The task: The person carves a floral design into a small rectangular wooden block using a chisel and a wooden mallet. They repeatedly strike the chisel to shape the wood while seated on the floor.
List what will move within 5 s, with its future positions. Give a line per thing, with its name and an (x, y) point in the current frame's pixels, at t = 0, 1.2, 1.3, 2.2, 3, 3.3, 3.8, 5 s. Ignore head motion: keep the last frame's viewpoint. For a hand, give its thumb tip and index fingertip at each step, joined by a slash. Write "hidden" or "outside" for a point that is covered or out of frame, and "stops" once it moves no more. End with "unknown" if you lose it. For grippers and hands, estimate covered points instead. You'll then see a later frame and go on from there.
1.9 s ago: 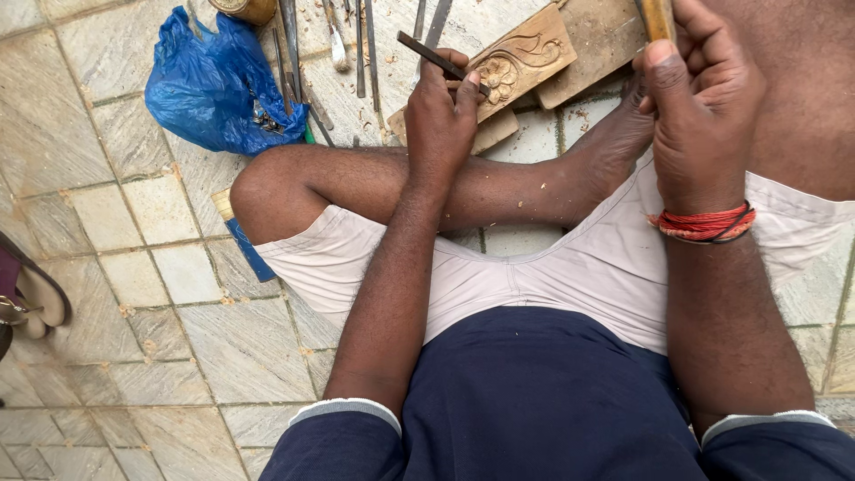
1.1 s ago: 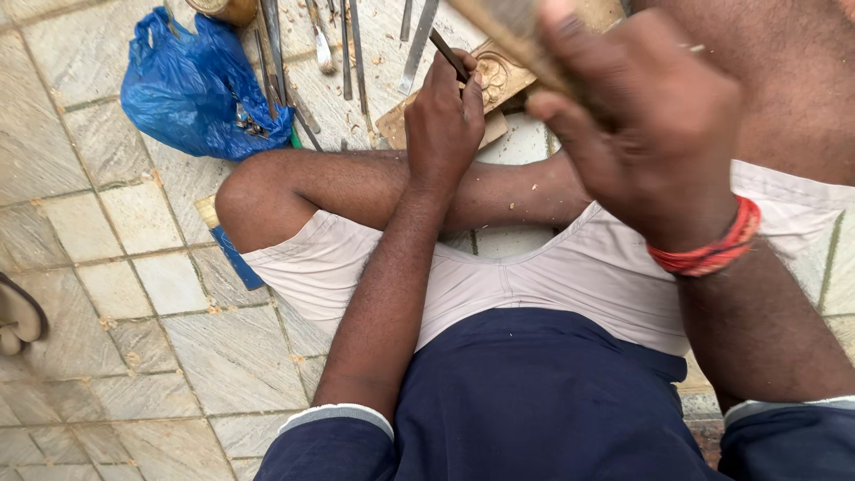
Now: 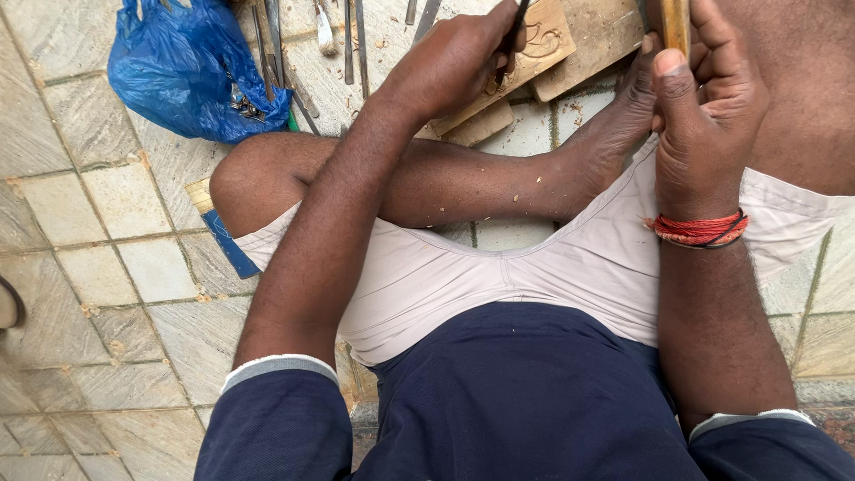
flat wooden mallet stick: (672, 27) (698, 57) (604, 59) (659, 45) (634, 65) (626, 68) (541, 58) (643, 52)
dark narrow steel chisel: (514, 29) (535, 29) (530, 36) (493, 64) (525, 64) (529, 57) hidden (502, 47)
left hand: (500, 44)/(512, 33) (511, 60)/(516, 62) (510, 64)/(519, 62) (496, 62)/(496, 65) (484, 70)/(480, 67) (483, 71)/(479, 67) (481, 86)/(474, 52) (476, 71)/(471, 66)
right hand: (665, 54)/(688, 4) (646, 101)/(709, 32) (597, 119)/(631, 53) (642, 78)/(676, 21) (608, 106)/(658, 39) (603, 115)/(656, 45) (553, 130)/(586, 59) (625, 101)/(664, 25)

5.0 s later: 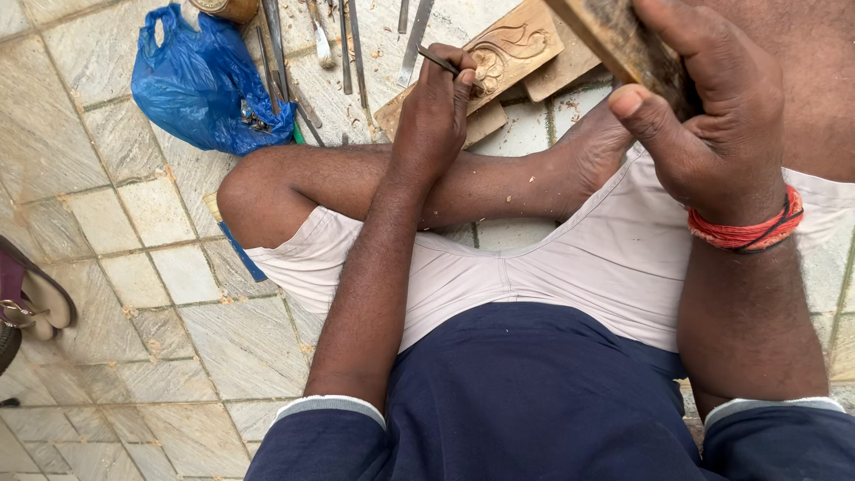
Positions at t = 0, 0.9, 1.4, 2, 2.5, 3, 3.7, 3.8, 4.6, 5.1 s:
flat wooden mallet stick: (625, 47) outside outside (664, 31) (420, 55) (421, 77) (477, 96) (468, 104) (624, 43) (645, 49)
dark narrow steel chisel: (445, 64) (365, 19) (364, 72) stops
wide flat steel chisel: (417, 37) (434, 30) (417, 19) (447, 97) (441, 101) (438, 108) hidden hidden (418, 85) (450, 88)
left hand: (469, 71)/(466, 65) (431, 70)/(407, 70) (440, 56)/(421, 34) (464, 84)/(459, 87) (470, 89)/(465, 86) (473, 95)/(471, 99) (486, 94)/(472, 89) (484, 91)/(465, 84) (442, 75)/(433, 63) (474, 83)/(464, 78)
right hand: (610, 97)/(645, 18) (661, 28)/outside (663, 32)/outside (640, 58)/outside (542, 150)/(569, 50) (545, 156)/(563, 59) (542, 144)/(543, 65) (546, 151)/(543, 73) (625, 101)/(661, 33) (624, 92)/(659, 36)

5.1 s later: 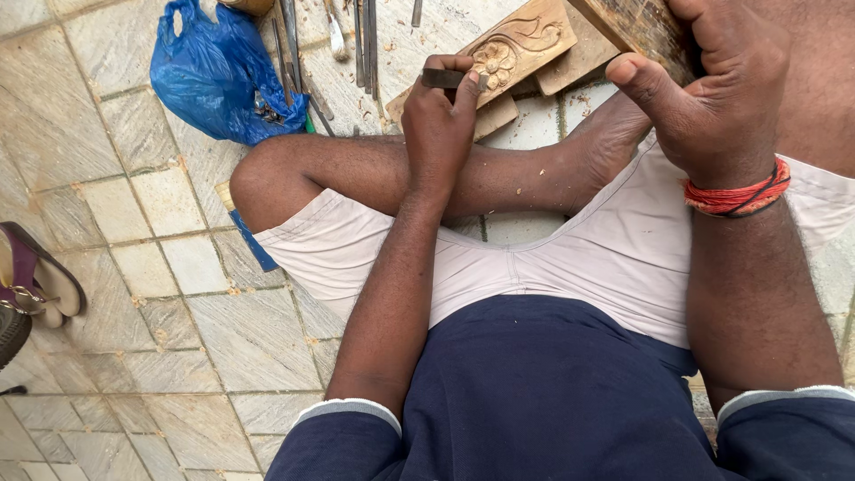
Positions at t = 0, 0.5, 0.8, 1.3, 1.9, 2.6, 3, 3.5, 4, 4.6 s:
flat wooden mallet stick: (641, 33) (485, 63) (623, 32) outside outside outside outside outside outside outside
wide flat steel chisel: (452, 79) (452, 78) (447, 65) (363, 16) (376, 13) (390, 11) stops
thin fine-tipped chisel: outside outside outside outside outside hidden hidden hidden (412, 71) (427, 68)
left hand: (475, 74)/(466, 69) (476, 77)/(464, 72) (463, 80)/(453, 49) (364, 31)/(354, 7) outside outside outside outside (450, 72)/(447, 65) (460, 71)/(453, 70)
right hand: (621, 76)/(655, 20) (560, 119)/(583, 47) (619, 84)/(647, 25) (706, 7)/outside outside outside outside outside outside (647, 11)/outside

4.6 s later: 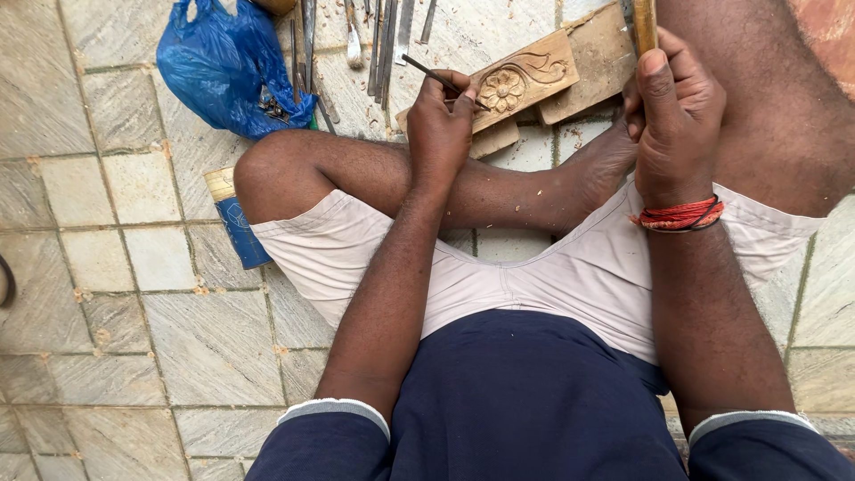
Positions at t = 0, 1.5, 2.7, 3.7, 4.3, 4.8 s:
flat wooden mallet stick: (643, 29) (390, 37) (359, 25) (365, 20) hidden hidden
thin fine-tipped chisel: (442, 81) (442, 81) (439, 86) (447, 76) (468, 45) (460, 52)
left hand: (472, 89)/(464, 87) (468, 90)/(457, 85) (464, 97)/(451, 87) (468, 95)/(459, 85) (486, 83)/(482, 72) (482, 75)/(480, 64)
right hand: (656, 51)/(630, 33) (468, 54)/(461, 36) (447, 47)/(442, 22) (456, 51)/(459, 33) unknown

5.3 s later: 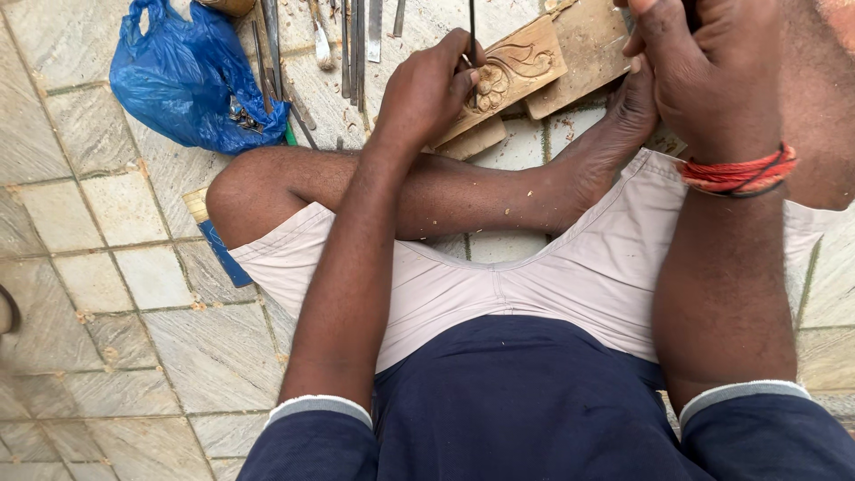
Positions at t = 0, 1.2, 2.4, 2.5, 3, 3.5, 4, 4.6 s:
flat wooden mallet stick: hidden (659, 34) (666, 86) (597, 83) (647, 78) (637, 77) (669, 98) (652, 100)
thin fine-tipped chisel: (473, 37) (520, 36) (541, 70) (533, 64) (460, 39) (508, 68) (538, 121) (558, 96)
left hand: (480, 72)/(477, 63) (493, 79)/(496, 84) (494, 91)/(493, 91) (490, 88)/(491, 88) (457, 78)/(455, 87) (498, 92)/(507, 92) (521, 122)/(528, 124) (515, 112)/(520, 111)
right hand: outside/(622, 17) (656, 58)/(661, 27) (624, 150)/(652, 100) (619, 157)/(633, 104) (649, 134)/(661, 79) (636, 131)/(654, 78) (636, 164)/(674, 116) (613, 165)/(631, 125)

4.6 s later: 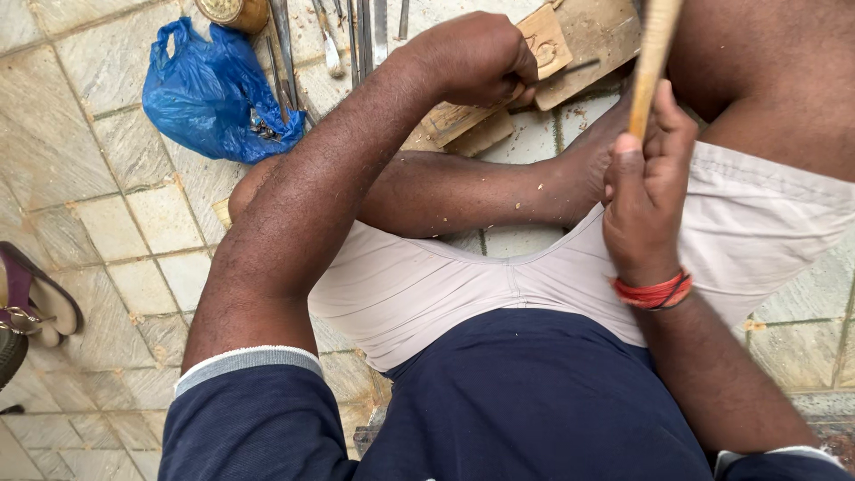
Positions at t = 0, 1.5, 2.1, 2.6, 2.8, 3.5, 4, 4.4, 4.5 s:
flat wooden mallet stick: (653, 64) (613, 61) (493, 67) (568, 69) (578, 73) (535, 85) (574, 72) (461, 69) (548, 69)
thin fine-tipped chisel: (561, 72) (469, 59) (459, 61) (450, 62) (460, 66) (478, 87) (447, 64) (456, 67) (459, 68)
left hand: (518, 92)/(523, 91) (472, 84)/(474, 77) (463, 103)/(470, 87) (461, 84)/(461, 70) (463, 92)/(465, 82) (461, 99)/(467, 90) (461, 85)/(461, 73) (467, 97)/(469, 81) (469, 91)/(466, 79)
right hand: (614, 137)/(635, 94) (604, 132)/(635, 73) (544, 177)/(553, 117) (573, 158)/(603, 99) (578, 159)/(615, 98) (549, 185)/(580, 134) (577, 168)/(618, 105) (549, 178)/(560, 128) (571, 157)/(596, 102)

